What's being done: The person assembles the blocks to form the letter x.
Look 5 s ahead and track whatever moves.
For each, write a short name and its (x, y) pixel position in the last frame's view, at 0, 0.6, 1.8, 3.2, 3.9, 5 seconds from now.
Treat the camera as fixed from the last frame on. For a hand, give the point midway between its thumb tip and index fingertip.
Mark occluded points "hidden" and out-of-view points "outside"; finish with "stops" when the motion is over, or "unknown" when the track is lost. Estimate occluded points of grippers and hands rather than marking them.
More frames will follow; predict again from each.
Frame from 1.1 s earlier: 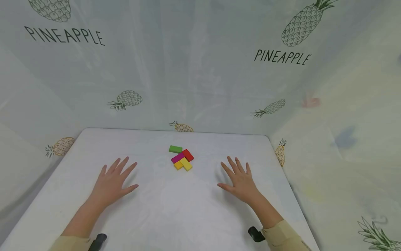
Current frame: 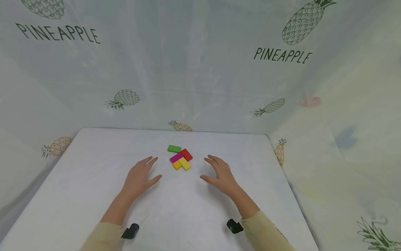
magenta rectangular block: (176, 158) (176, 158) (176, 158) (178, 156) (176, 157) (169, 163)
left hand: (157, 169) (167, 167) (171, 162) (172, 162) (170, 162) (165, 168)
right hand: (203, 169) (192, 169) (182, 169) (184, 168) (184, 167) (180, 167)

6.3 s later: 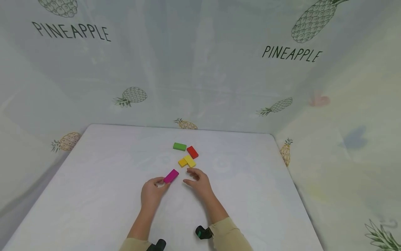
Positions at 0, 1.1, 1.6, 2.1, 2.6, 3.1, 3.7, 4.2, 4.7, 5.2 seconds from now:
right hand: (185, 176) (184, 180) (184, 180) (186, 170) (184, 163) (182, 164) (182, 165) (182, 165) (181, 164) (179, 167)

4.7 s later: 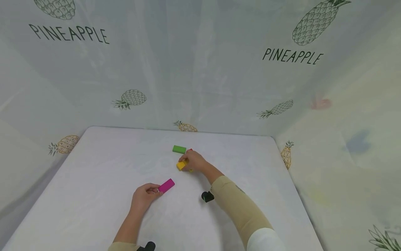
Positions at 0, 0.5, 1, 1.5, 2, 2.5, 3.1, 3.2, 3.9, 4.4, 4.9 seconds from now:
small orange-yellow block: (181, 165) (179, 168) (178, 173) (177, 177) stops
right hand: (180, 168) (178, 171) (177, 175) (176, 179) (175, 182) (175, 182) (174, 182) (175, 182) (174, 183) (178, 176) (185, 169)

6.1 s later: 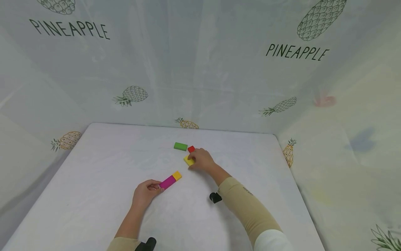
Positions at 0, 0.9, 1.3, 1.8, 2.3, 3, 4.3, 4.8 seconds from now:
light yellow rectangular block: (189, 161) (188, 161) (188, 161) (188, 160) (188, 161) (185, 163) (184, 167) (184, 169)

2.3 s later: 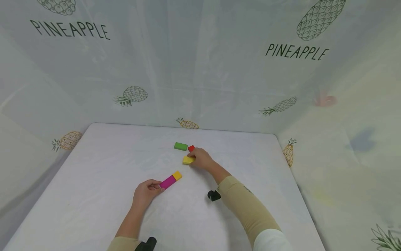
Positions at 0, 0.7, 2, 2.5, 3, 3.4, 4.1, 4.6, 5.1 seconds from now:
light yellow rectangular block: (188, 160) (186, 163) (184, 167) stops
right hand: (189, 162) (185, 164) (184, 169) (184, 170) stops

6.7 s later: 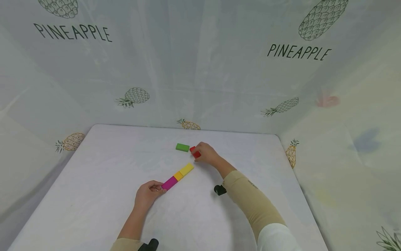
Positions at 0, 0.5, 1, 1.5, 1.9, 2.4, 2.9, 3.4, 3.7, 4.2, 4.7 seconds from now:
red rectangular block: (195, 152) (195, 152) (195, 152) (195, 152) (195, 152) (195, 152) (196, 155) (197, 160) (197, 164) (196, 170) (191, 177)
right hand: (193, 159) (194, 160) (192, 159) (193, 158) (193, 158) (194, 158) (196, 161) (197, 167) (197, 171) (195, 177) (191, 185)

